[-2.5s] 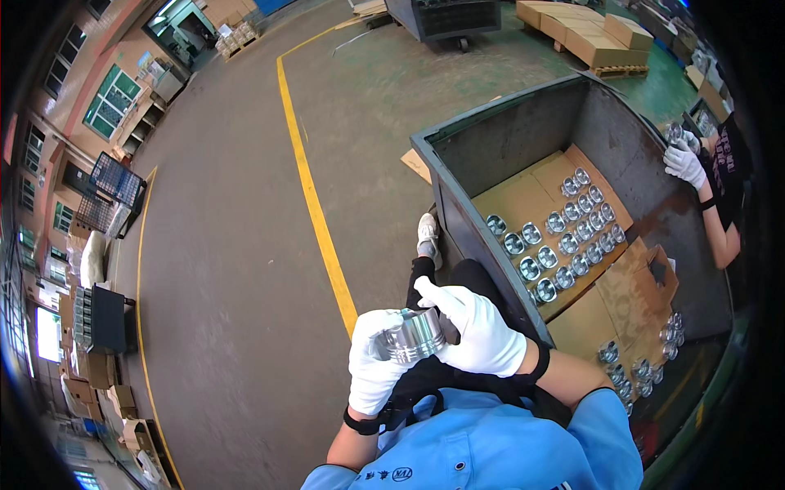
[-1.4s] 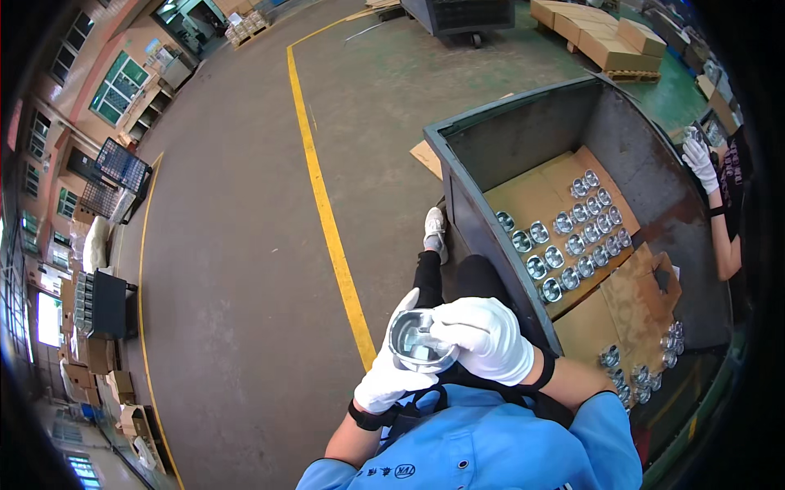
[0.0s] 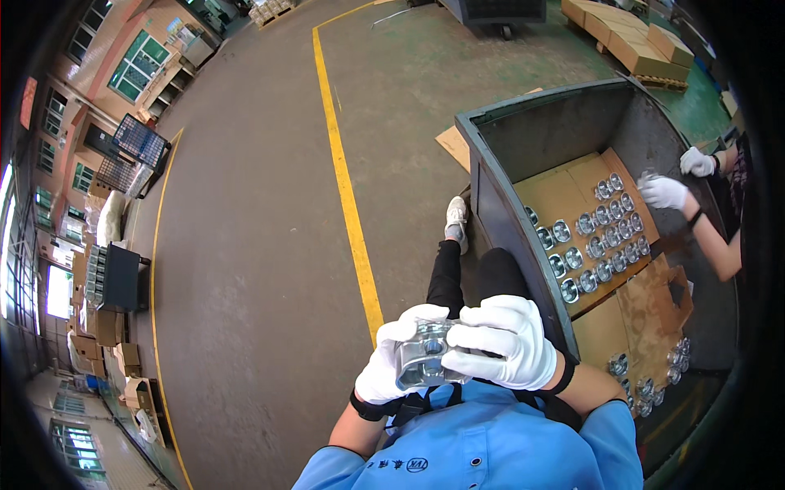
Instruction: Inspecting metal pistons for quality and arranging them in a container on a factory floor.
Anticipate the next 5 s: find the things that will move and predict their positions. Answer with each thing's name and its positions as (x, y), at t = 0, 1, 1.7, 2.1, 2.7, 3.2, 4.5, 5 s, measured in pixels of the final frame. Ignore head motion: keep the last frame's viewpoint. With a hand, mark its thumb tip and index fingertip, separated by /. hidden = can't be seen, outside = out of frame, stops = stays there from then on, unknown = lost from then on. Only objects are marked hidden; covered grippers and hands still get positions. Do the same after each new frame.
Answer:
silver metal piston: (429, 354) (432, 325) (546, 299) (545, 296) (550, 298) (533, 303) (438, 354) (449, 344)
small cardboard tool box: (675, 294) (675, 294) (675, 294) (689, 256) (648, 290) (625, 307) stops
left hand: (420, 362)/(428, 312) (427, 345)/(419, 271) (555, 289)/(549, 271) (551, 283)/(546, 275) (553, 290)/(551, 278) (520, 307)/(521, 266) (401, 308)/(462, 321) (412, 302)/(468, 318)
right hand: (460, 360)/(443, 357) (530, 306)/(535, 252) (633, 340)/(640, 332) (656, 309)/(665, 295) (621, 340)/(619, 338) (624, 328)/(626, 328) (526, 389)/(504, 362) (541, 370)/(509, 349)

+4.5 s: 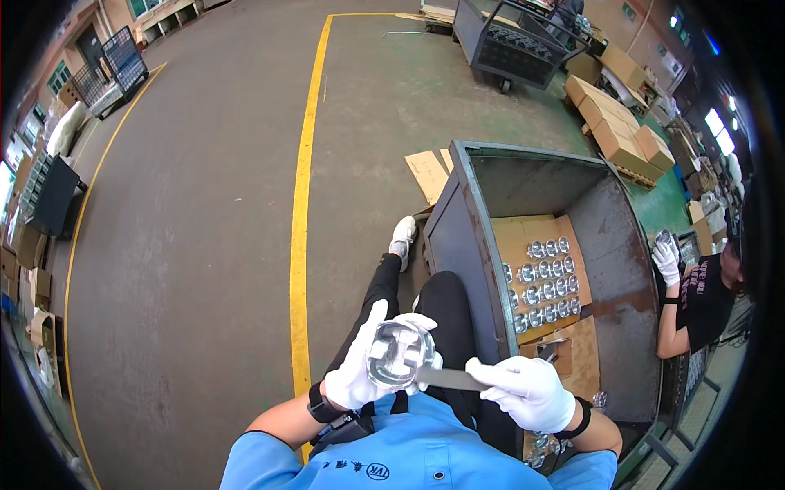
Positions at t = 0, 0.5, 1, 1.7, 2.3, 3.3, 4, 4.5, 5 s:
silver metal piston: (400, 353) (414, 344) (401, 339) (409, 324) (404, 334) (409, 349) (415, 352) stops
flat metal file: (456, 380) (452, 369) (447, 363) (434, 341) (447, 361) (447, 367) (447, 367) (441, 371) (439, 369)
left hand: (369, 299)/(430, 323) (384, 295)/(438, 321) (373, 289)/(425, 307) (390, 285)/(438, 299) (382, 286)/(433, 302) (398, 299)/(440, 332) (404, 303)/(446, 336) (399, 304)/(442, 340) (403, 307)/(444, 343)
right hand: (485, 396)/(472, 367) (498, 381)/(475, 356) (499, 378)/(471, 352) (471, 358)/(459, 331) (482, 371)/(468, 344) (496, 370)/(468, 347) (500, 373)/(472, 347) stops

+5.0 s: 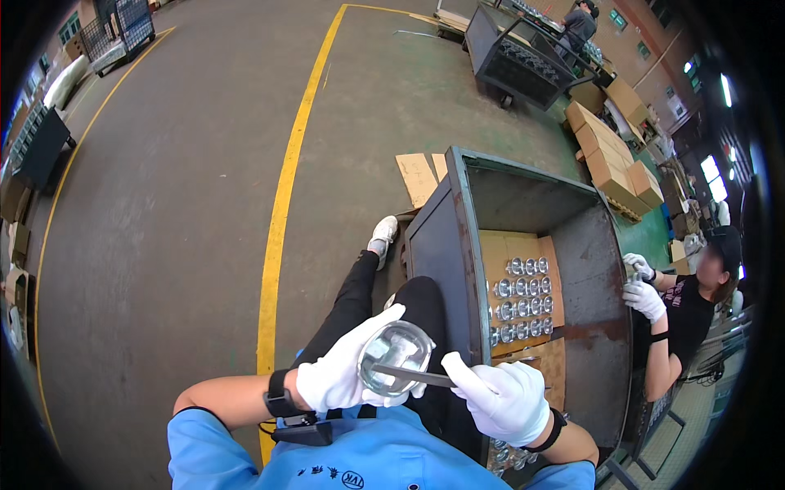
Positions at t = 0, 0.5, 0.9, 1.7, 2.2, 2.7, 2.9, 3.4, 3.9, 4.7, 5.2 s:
silver metal piston: (395, 359) (381, 356) (372, 350) (403, 330) (405, 320) (404, 314) (401, 302) (406, 304) (427, 312) (385, 303) (440, 306)
flat metal file: (418, 376) (406, 369) (404, 379) (582, 335) (508, 380) hidden hidden hidden hidden hidden hidden
left hand: (388, 309)/(427, 351) (373, 304)/(418, 341) (364, 303)/(415, 337) (400, 293)/(440, 320) (395, 280)/(425, 292) (392, 278)/(433, 290) (374, 274)/(421, 285) (377, 288)/(396, 269) (432, 359)/(416, 276) (344, 281)/(412, 278) (413, 304)/(427, 281)
right hand: (477, 389)/(450, 361) (458, 382)/(440, 351) (462, 392)/(434, 361) (580, 364)/(597, 335) (510, 386)/(510, 388) (530, 365)/(538, 360) (537, 339)/(548, 324) (429, 345)/(448, 306) (435, 334)/(430, 323) (436, 348)/(454, 309) (441, 359)/(453, 332)

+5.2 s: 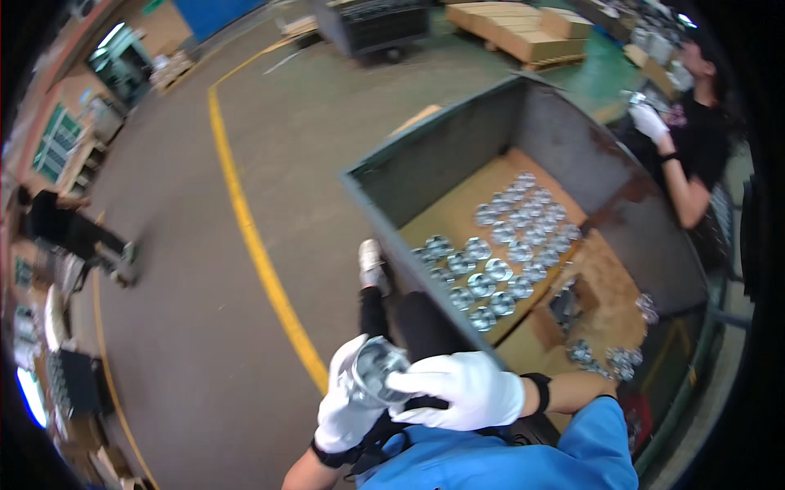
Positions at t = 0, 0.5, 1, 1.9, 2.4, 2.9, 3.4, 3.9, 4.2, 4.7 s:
silver metal piston: (375, 372) (482, 227) (462, 236) (458, 231) stops
silver metal piston: (580, 428) (580, 428) (580, 428) (580, 428) (567, 423) (556, 349) (360, 396) (384, 400) (371, 370) (377, 374)
left hand: (345, 388)/(368, 340) (458, 355)/(467, 323) (453, 345)/(471, 327) (416, 357)/(437, 323) (396, 392)/(401, 357) (421, 389)/(422, 356) (339, 393)/(359, 354) (394, 399)/(379, 367) (379, 396)/(342, 365) (372, 401)/(356, 375)
right hand: (406, 417)/(403, 387) (488, 253)/(494, 251) (467, 247)/(468, 247) (587, 432)/(590, 432) (556, 434)/(560, 433) (551, 348)/(553, 347) (380, 409)/(379, 398) (393, 385)/(373, 384) (395, 361)/(387, 366) (400, 363)/(391, 369)

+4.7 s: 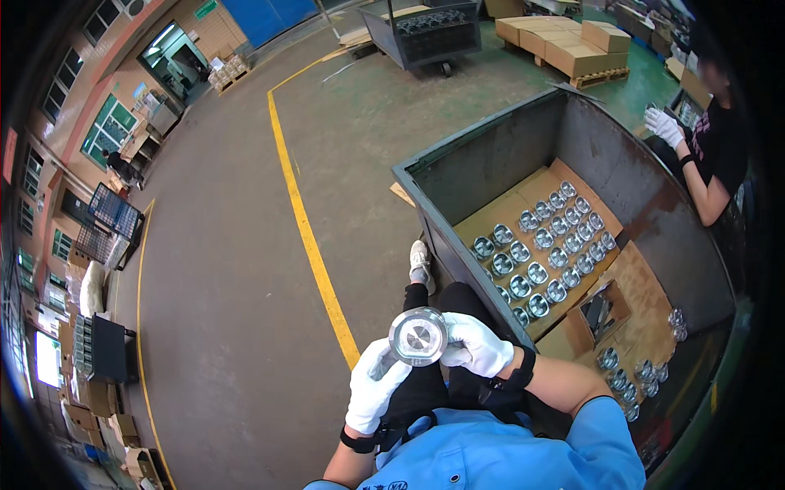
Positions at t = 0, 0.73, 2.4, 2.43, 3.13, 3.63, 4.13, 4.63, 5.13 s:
silver metal piston: (418, 337) (428, 337) (399, 355) (400, 355) (400, 361) (395, 355) (397, 351) (429, 339) (433, 346)
flat metal file: hidden hidden hidden hidden hidden hidden hidden (633, 328) (604, 275)
left hand: (409, 365)/(398, 341) (415, 363)/(409, 343) (391, 379)/(383, 320) (395, 381)/(383, 319) (414, 391)/(376, 325) (416, 375)/(371, 321) (407, 355)/(383, 314) (437, 354)/(415, 311) (436, 366)/(425, 316)
right hand: (440, 331)/(432, 335) (442, 337)/(430, 337) (422, 365)/(408, 330) (423, 364)/(409, 330) (419, 366)/(404, 336) (442, 336)/(426, 310) (612, 295)/(613, 296) (622, 334)/(622, 337) (603, 315)/(594, 292)

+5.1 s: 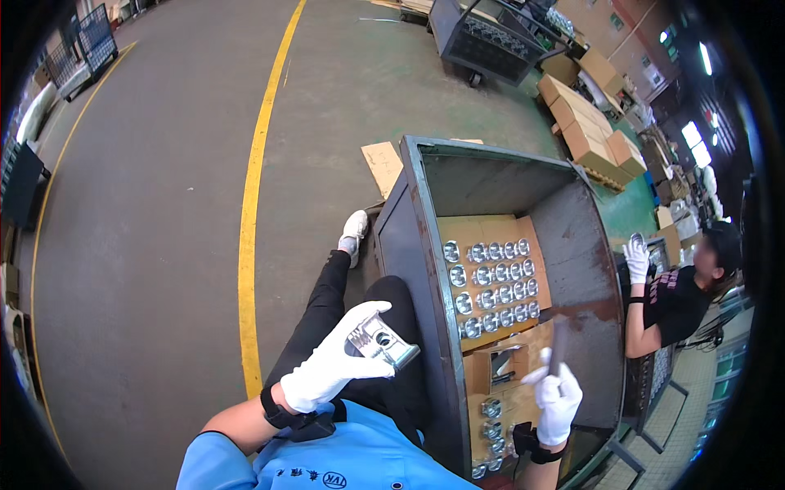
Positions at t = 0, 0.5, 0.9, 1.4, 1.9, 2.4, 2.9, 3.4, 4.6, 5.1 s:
silver metal piston: (383, 344) (354, 370) (356, 375) (359, 375) (351, 376) (346, 386) (345, 398) (343, 366) (360, 368) (359, 373)
flat metal file: (558, 347) (437, 397) (435, 397) (431, 388) (428, 394) (432, 402) (424, 412) (405, 390) (378, 364) (366, 347)
left hand: (386, 369)/(384, 307) (360, 411)/(369, 329) (362, 421)/(374, 336) (368, 420)/(369, 332) (361, 421)/(370, 335) (350, 430)/(376, 350) (348, 442)/(382, 368) (366, 414)/(359, 324) (367, 402)/(368, 326) (368, 401)/(366, 329)
right hand: (543, 379)/(542, 356) (482, 410)/(463, 387) (486, 411)/(467, 388) (486, 408)/(467, 383) (480, 407)/(459, 385) (496, 407)/(471, 386) (495, 405)/(463, 386) (444, 409)/(448, 378) (425, 394)/(425, 368) (419, 381)/(417, 355)

